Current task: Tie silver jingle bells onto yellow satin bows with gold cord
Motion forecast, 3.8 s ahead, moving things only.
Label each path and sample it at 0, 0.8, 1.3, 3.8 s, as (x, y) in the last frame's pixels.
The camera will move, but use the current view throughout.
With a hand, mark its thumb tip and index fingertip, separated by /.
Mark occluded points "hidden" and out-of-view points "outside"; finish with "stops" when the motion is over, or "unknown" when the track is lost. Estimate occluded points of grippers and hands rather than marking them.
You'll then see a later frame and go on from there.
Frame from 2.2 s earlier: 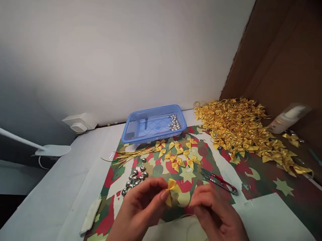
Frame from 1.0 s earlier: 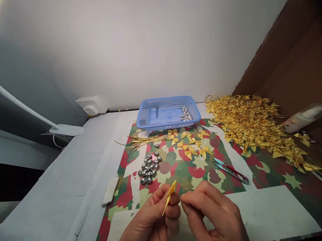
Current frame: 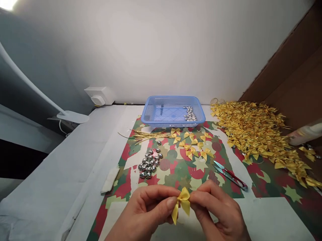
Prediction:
yellow satin bow: (182, 202) (184, 207) (183, 211) (174, 194)
left hand: (183, 197)/(181, 195) (184, 199)/(185, 204) (185, 202)/(185, 209) (171, 194)/(174, 194)

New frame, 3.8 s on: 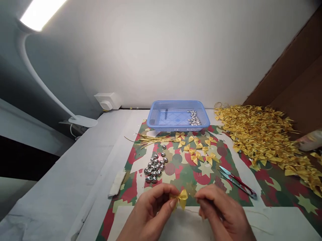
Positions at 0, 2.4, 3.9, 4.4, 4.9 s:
thin gold cord: hidden (252, 221) hidden hidden (209, 208)

